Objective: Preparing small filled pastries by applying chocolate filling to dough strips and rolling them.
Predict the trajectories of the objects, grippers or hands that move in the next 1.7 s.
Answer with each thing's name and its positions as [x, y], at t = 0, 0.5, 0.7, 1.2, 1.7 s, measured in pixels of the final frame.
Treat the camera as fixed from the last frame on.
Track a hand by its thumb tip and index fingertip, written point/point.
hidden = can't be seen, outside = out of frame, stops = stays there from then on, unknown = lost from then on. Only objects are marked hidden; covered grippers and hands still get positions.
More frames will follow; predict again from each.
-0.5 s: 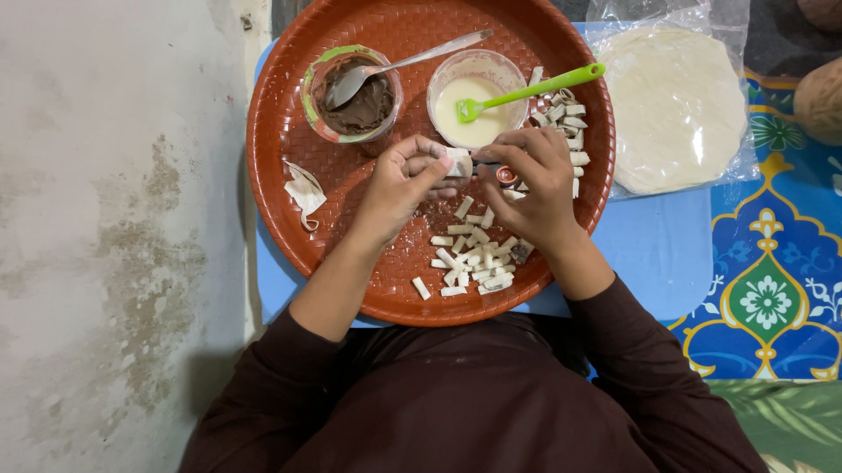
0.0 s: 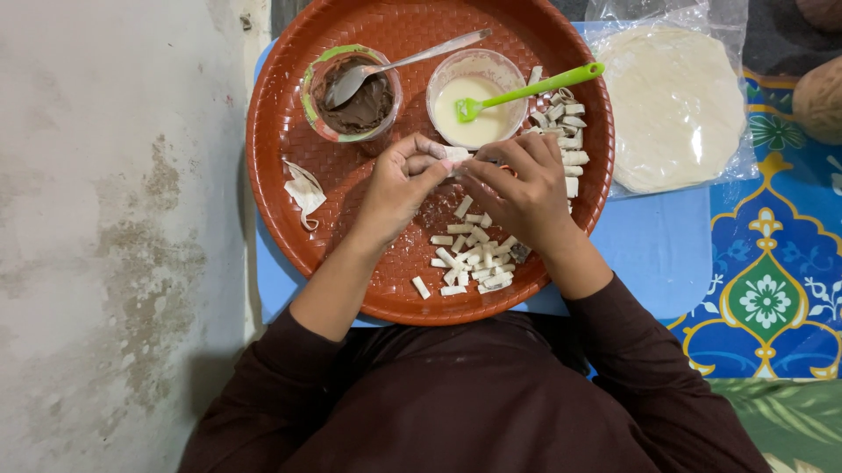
left hand: [453, 161]/[447, 153] [450, 160]/[432, 137] [447, 164]/[435, 133] stops

